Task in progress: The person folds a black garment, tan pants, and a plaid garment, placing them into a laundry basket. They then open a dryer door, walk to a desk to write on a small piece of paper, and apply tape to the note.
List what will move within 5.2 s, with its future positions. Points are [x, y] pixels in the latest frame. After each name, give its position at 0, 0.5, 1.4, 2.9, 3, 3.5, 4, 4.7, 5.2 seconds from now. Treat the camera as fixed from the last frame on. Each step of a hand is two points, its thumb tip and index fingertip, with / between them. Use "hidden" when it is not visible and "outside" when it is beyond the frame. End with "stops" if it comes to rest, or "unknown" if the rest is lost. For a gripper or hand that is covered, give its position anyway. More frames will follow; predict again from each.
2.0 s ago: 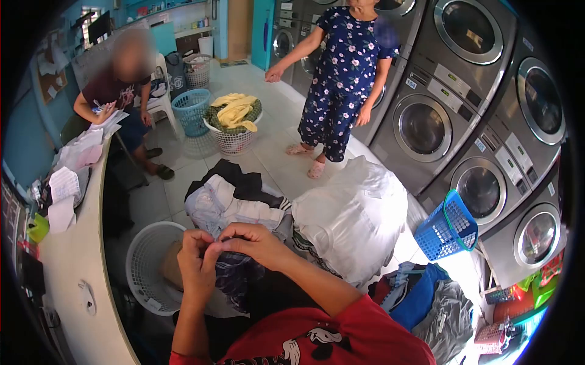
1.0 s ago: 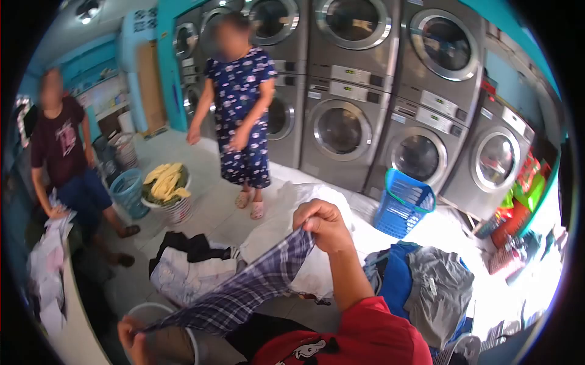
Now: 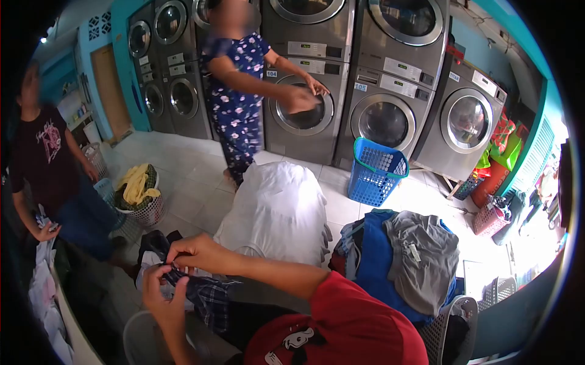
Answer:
navy plaid garment: [199, 292] [216, 305] [307, 256] [284, 240] [279, 232] [252, 248] [240, 218] [257, 235] [257, 261]
left hand: [180, 280]/[166, 271] [187, 277]/[186, 270] [301, 216]/[296, 213] [218, 195]/[216, 195] [215, 189]/[212, 190] [188, 237]/[176, 232] [196, 199]/[192, 192] [185, 209]/[181, 200] [216, 244]/[216, 238]
right hand: [179, 264]/[172, 264] [202, 285]/[204, 275] [338, 234]/[341, 217] [337, 204]/[340, 197] [330, 194]/[333, 185] [327, 213]/[323, 202] [285, 183]/[284, 177] [281, 165]/[278, 157] [267, 219]/[266, 216]

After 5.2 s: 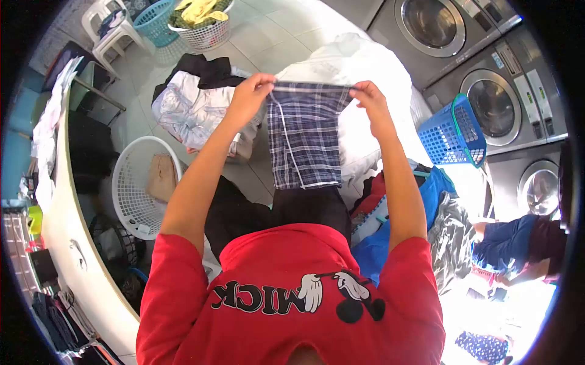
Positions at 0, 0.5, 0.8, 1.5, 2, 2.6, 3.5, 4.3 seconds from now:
navy plaid garment: [306, 132] [311, 152] [309, 152] [307, 149] [273, 147] [191, 170] [123, 188] [123, 188]
round white laundry basket: [148, 187] [148, 187] [148, 187] [148, 187] [148, 187] [148, 187] [149, 188] [176, 229]
left hand: [270, 87]/[274, 81] [272, 190]/[273, 177] [278, 156]/[282, 162] [274, 151]/[275, 134] [244, 139]/[244, 131] [189, 165]/[186, 166] [181, 196]/[177, 199] [219, 252]/[213, 249]
right hand: [353, 94]/[354, 90] [349, 184]/[345, 178] [337, 156]/[337, 155] [336, 151]/[332, 131] [324, 141]/[322, 131] [264, 139]/[268, 140] [254, 140]/[258, 133] [246, 108]/[250, 104]

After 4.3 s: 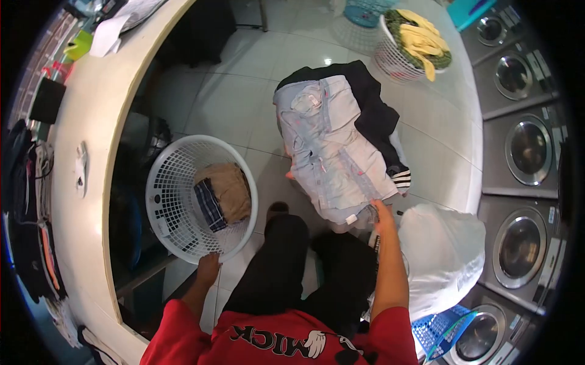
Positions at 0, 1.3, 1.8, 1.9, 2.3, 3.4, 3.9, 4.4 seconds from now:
round white laundry basket: [202, 199] hidden hidden hidden [207, 224] stops
laundry load topped with pale denim shorts: [338, 141] [282, 112] [289, 125] [291, 129] [296, 140] stops
laundry load topped with white shirts: [439, 258] [439, 258] [442, 272] [445, 270] [459, 273] [454, 283] [454, 286] [441, 279]
left hand: [222, 265]/[219, 258] [284, 151]/[300, 150] [445, 131]/[438, 131] [461, 119]/[453, 118] [505, 136]/[500, 133] [516, 239]/[513, 238] [507, 279]/[503, 280] [521, 258]/[518, 258]
right hand: [374, 200]/[377, 195] [429, 312]/[430, 308] [421, 305]/[419, 310] [432, 301]/[429, 308] [453, 283]/[446, 295] [479, 262]/[468, 272] [478, 262]/[466, 271] [466, 258]/[450, 269]

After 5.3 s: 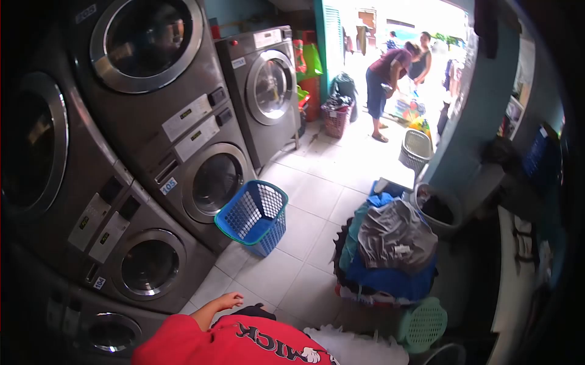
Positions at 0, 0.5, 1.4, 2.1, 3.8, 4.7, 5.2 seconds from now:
round dryer door: [146, 38] [146, 38] [146, 38] [146, 38] [153, 70] [149, 58] [159, 64]
left hand: [241, 302]/[242, 298] [221, 282]/[223, 282] [247, 248]/[248, 248] [197, 163]/[197, 158] [135, 114]/[135, 114] [129, 116]/[132, 115] [123, 120]/[128, 117]
right hand: [314, 331]/[325, 324] [315, 295]/[320, 292] [324, 244]/[324, 242] [318, 207]/[317, 207] [110, 69]/[117, 56] [114, 73]/[116, 66] [111, 74]/[114, 66]

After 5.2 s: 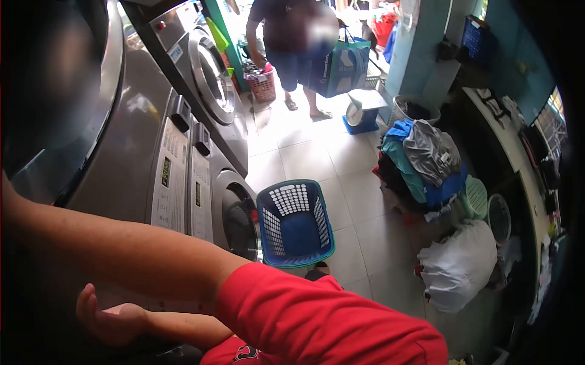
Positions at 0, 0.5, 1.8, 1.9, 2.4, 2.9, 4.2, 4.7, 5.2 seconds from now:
round dryer door: [59, 91] [57, 82] [41, 89] [40, 91] hidden hidden outside outside outside
left hand: [93, 315]/[88, 292] [96, 326]/[87, 300] [104, 292]/[88, 283] [115, 290]/[87, 284] [89, 287]/[92, 283] [89, 281]/[91, 279] [87, 288]/[84, 278] [112, 301]/[117, 298] [230, 314]/[235, 314]

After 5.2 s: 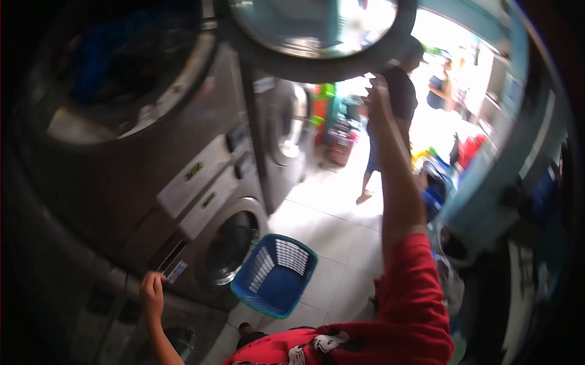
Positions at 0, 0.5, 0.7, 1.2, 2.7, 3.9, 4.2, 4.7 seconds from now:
left hand: [158, 278]/[161, 281] [276, 314]/[278, 315] [268, 325]/[270, 324] outside unknown
right hand: [372, 85]/[371, 78] [325, 361]/[327, 359] outside outside unknown

